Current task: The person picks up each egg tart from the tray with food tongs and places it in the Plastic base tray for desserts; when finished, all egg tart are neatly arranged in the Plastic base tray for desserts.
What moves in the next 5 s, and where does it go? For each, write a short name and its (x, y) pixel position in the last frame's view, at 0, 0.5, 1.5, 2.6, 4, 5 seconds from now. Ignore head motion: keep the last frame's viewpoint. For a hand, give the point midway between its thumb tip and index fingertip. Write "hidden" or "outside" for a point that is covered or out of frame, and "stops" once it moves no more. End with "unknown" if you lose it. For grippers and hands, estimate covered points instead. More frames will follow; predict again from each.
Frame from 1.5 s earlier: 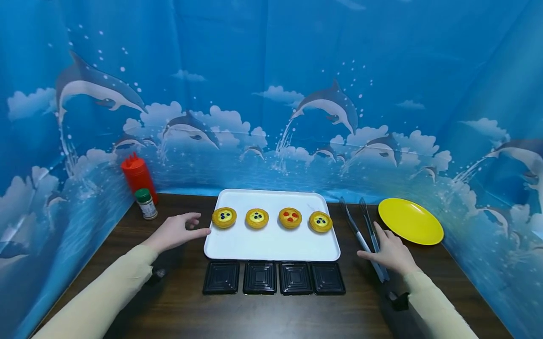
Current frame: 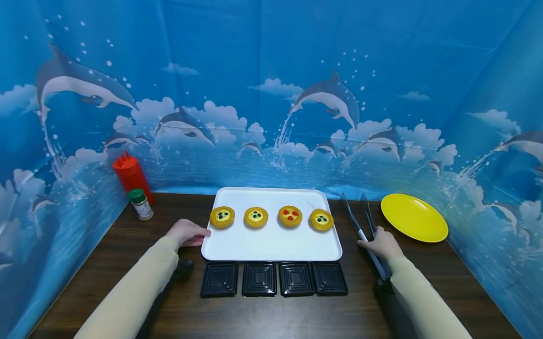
metal food tongs: (367, 233) (372, 232) (388, 222) (364, 241) (354, 233) (367, 252)
egg tart with blueberries: (321, 219) (321, 219) (321, 219) (321, 219) (320, 218) (324, 232)
right hand: (364, 237) (371, 243) (395, 239) (374, 251) (364, 244) (378, 263)

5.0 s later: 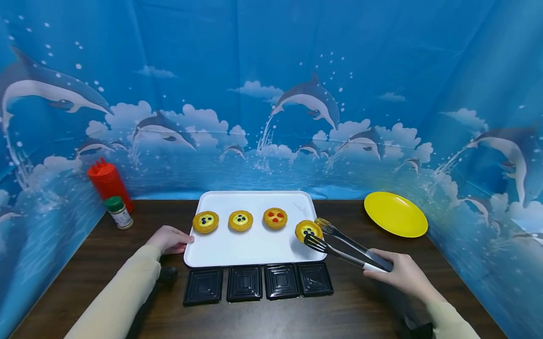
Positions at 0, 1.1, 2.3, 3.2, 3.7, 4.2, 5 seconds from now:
metal food tongs: (349, 250) (361, 290) (361, 292) (357, 269) (346, 246) (331, 230) (314, 229)
egg tart with blueberries: (309, 233) (316, 270) stops
right hand: (361, 261) (379, 303) (378, 304) (370, 280) (357, 255) (343, 240) (324, 236)

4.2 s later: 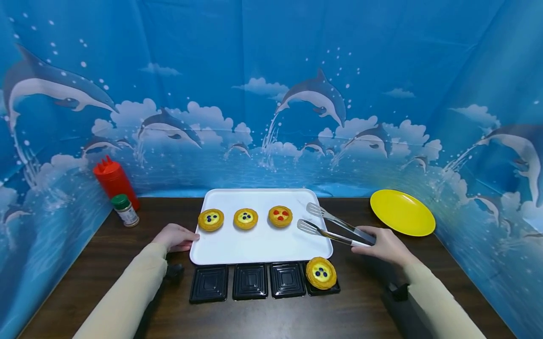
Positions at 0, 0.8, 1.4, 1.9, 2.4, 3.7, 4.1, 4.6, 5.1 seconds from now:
metal food tongs: (337, 229) (320, 228) (312, 226) (310, 224) (313, 224) (330, 251) (335, 262) (340, 273) (337, 279)
egg tart with strawberries: (280, 217) (280, 217) (280, 217) (279, 214) (283, 213) (291, 238) (293, 247) (297, 257) (294, 267)
right hand: (349, 239) (329, 234) (321, 231) (320, 231) (324, 231) (343, 257) (347, 268) (352, 279) (351, 286)

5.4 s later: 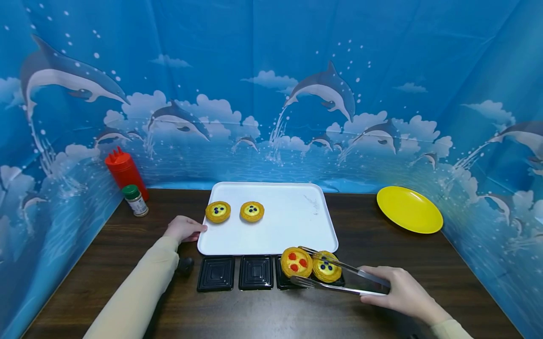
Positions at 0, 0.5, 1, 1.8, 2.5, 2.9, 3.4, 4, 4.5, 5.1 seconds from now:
metal food tongs: (340, 276) (336, 279) (337, 277) (339, 259) (326, 227) (319, 216) (304, 209) (291, 214) (284, 214) (280, 212)
right hand: (354, 283) (349, 285) (351, 284) (352, 266) (339, 235) (329, 223) (315, 214) (302, 219) (295, 218) (290, 217)

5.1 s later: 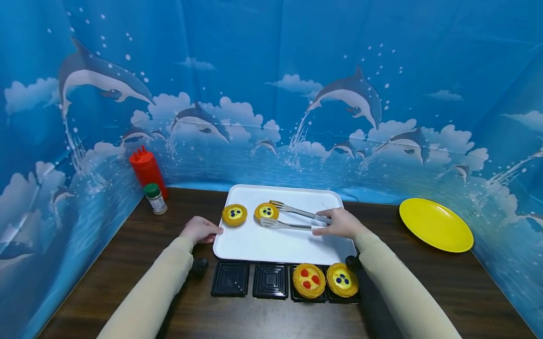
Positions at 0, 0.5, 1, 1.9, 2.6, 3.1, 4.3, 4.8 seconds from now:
metal food tongs: (298, 218) (302, 216) (311, 221) (321, 254) (318, 274) stops
egg tart with blueberries: (266, 213) (269, 209) (276, 212) (278, 244) (274, 264) (273, 272) stops
right hand: (308, 224) (313, 223) (324, 229) (334, 259) (332, 278) (332, 283) stops

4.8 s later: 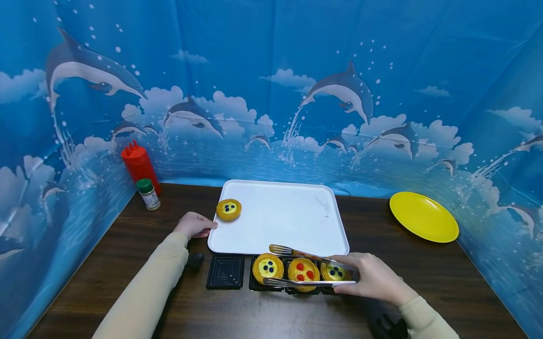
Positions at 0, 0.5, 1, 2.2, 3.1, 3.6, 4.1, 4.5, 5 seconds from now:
metal food tongs: (311, 270) (311, 260) (304, 241) (280, 210) (267, 211) (262, 211) (271, 209) (276, 217) (275, 228)
egg tart with blueberries: (228, 209) (228, 209) (228, 209) (228, 209) (228, 209) (228, 208) (236, 203) (239, 210) (234, 220)
right hand: (327, 274) (325, 265) (317, 247) (290, 215) (276, 215) (272, 216) (282, 215) (287, 223) (289, 233)

